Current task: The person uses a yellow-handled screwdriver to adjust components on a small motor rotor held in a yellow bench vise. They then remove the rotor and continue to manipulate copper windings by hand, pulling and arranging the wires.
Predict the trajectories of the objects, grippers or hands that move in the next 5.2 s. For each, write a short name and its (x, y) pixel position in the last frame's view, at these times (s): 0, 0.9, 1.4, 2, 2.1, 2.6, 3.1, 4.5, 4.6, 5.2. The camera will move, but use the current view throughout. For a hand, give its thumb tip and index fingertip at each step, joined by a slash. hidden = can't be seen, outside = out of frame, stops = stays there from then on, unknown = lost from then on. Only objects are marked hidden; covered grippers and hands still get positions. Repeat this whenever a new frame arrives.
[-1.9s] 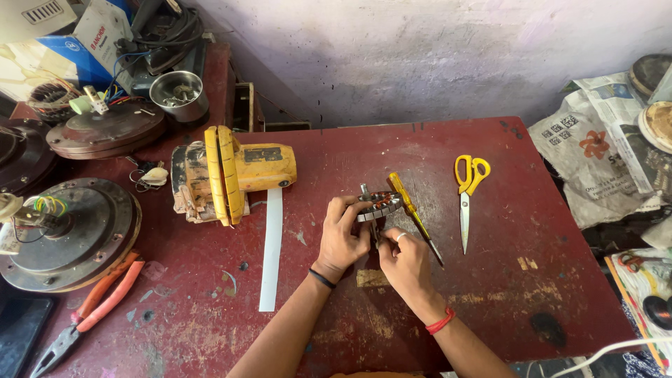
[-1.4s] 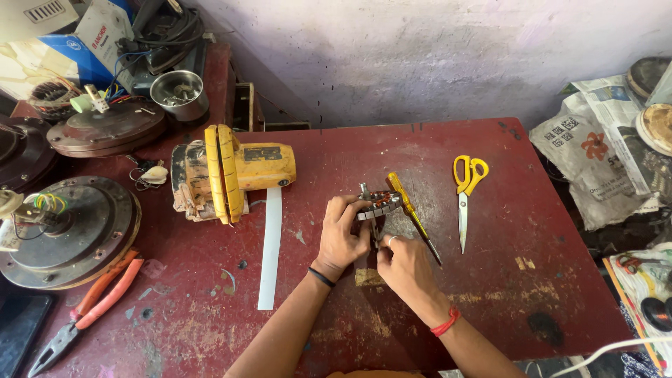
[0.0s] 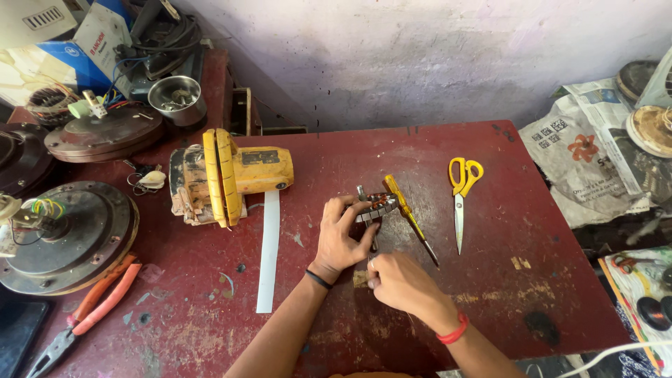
right hand: (378, 280)/(376, 282) (380, 212)/(381, 209) (382, 204)/(382, 201) (380, 231)/(382, 226) (383, 226)/(385, 222) (378, 210)/(381, 206) (379, 226)/(382, 223) (379, 234)/(377, 229) (381, 239)/(377, 234) (376, 255)/(377, 253)

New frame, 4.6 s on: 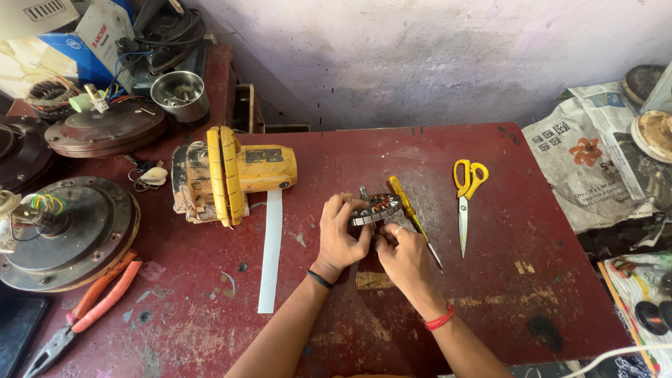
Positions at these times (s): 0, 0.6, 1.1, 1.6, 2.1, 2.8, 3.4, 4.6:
thin copper wire strand: hidden hidden (400, 292) (401, 302) hidden hidden hidden (364, 295)
right hand: (383, 239)/(379, 234) (378, 256)/(378, 253) (380, 237)/(380, 228) (383, 256)/(381, 251) (376, 287)/(376, 287) (377, 235)/(375, 235) (367, 289)/(370, 273) (366, 227)/(365, 224)

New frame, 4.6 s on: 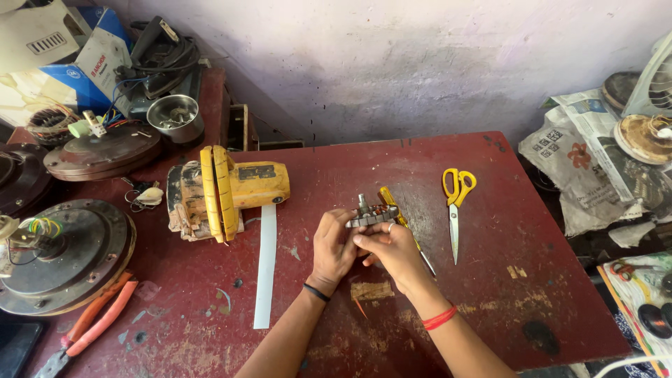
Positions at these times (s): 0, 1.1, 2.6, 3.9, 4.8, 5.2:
thin copper wire strand: (360, 306) hidden (443, 348) hidden hidden hidden
left hand: (357, 228)/(353, 213) (365, 248)/(379, 231) (362, 235)/(360, 222) (357, 239)/(355, 218) (354, 239)/(356, 221) (361, 241)/(357, 216)
right hand: (359, 238)/(359, 235) (373, 273)/(373, 271) (371, 232)/(378, 225) (370, 244)/(370, 240) (367, 266)/(368, 254) (368, 262)/(372, 260)

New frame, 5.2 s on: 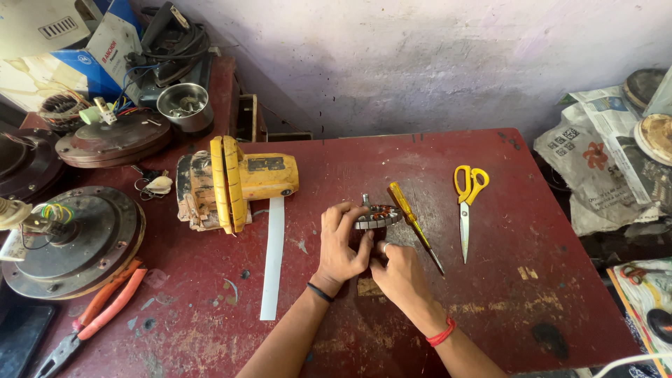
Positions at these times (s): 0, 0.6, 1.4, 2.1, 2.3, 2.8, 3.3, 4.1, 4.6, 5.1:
right hand: (373, 257)/(377, 256) (375, 269)/(379, 271) (374, 231)/(372, 226) (382, 211)/(383, 209) (382, 211)/(383, 209) (384, 213)/(383, 211) (380, 241)/(381, 235) (378, 243)/(375, 240) (379, 262)/(375, 259) (380, 276)/(375, 273)

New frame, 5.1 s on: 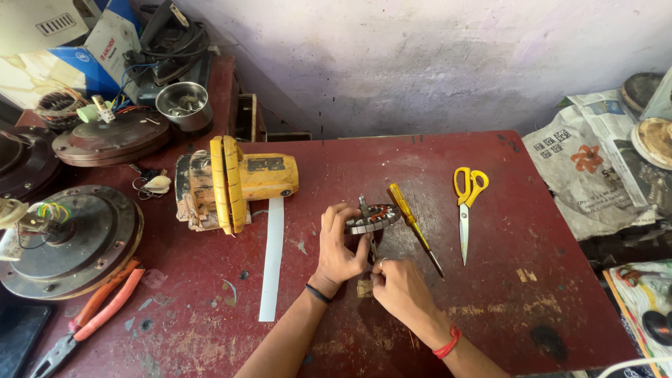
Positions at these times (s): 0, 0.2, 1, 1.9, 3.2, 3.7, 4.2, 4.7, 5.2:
round motor rotor with shaft and copper coils: (371, 218) (373, 219) (364, 195) (357, 198) (370, 210) (370, 219) (361, 206) (362, 204) (357, 210)
thin copper wire strand: hidden hidden (397, 318) hidden hidden (352, 273) (357, 249) stops
left hand: (364, 237)/(357, 214) (364, 235)/(363, 217) (364, 196)/(350, 184) (353, 193)/(340, 183) (367, 207)/(357, 192) (366, 212)/(351, 211) (345, 195)/(346, 194) (345, 194)/(347, 193) (337, 187)/(340, 188)
right hand: (380, 278)/(375, 274) (378, 279)/(375, 276) (376, 263)/(376, 259) (353, 292)/(352, 298) (376, 227)/(376, 227) (370, 295)/(372, 289) (374, 198)/(373, 172) (364, 196)/(363, 174) (356, 187)/(354, 182)

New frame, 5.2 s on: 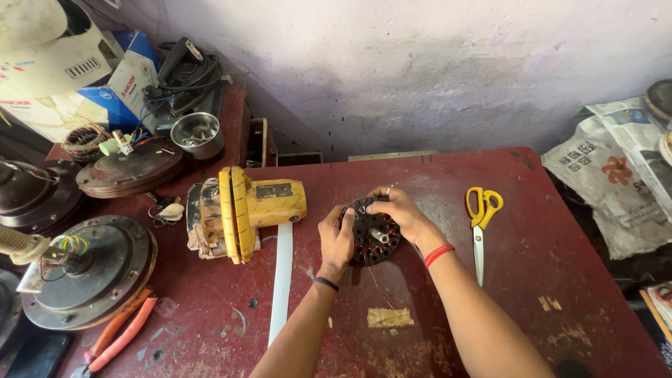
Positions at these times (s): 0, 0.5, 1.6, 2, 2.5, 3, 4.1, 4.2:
thin copper wire strand: (378, 286) (378, 286) (378, 286) (378, 286) (378, 286) hidden (360, 274) (374, 258)
left hand: (350, 209)/(353, 209) (355, 203)/(358, 196) (360, 204)/(360, 190) (365, 206)/(362, 194) (360, 201)/(363, 195) (353, 198)/(364, 192) stops
right hand: (370, 208)/(368, 203) (370, 198)/(372, 192) (377, 198)/(376, 197) (373, 207)/(373, 200) (376, 205)/(377, 195) (378, 220)/(370, 213) (374, 218)/(368, 213) (369, 215)/(370, 213)

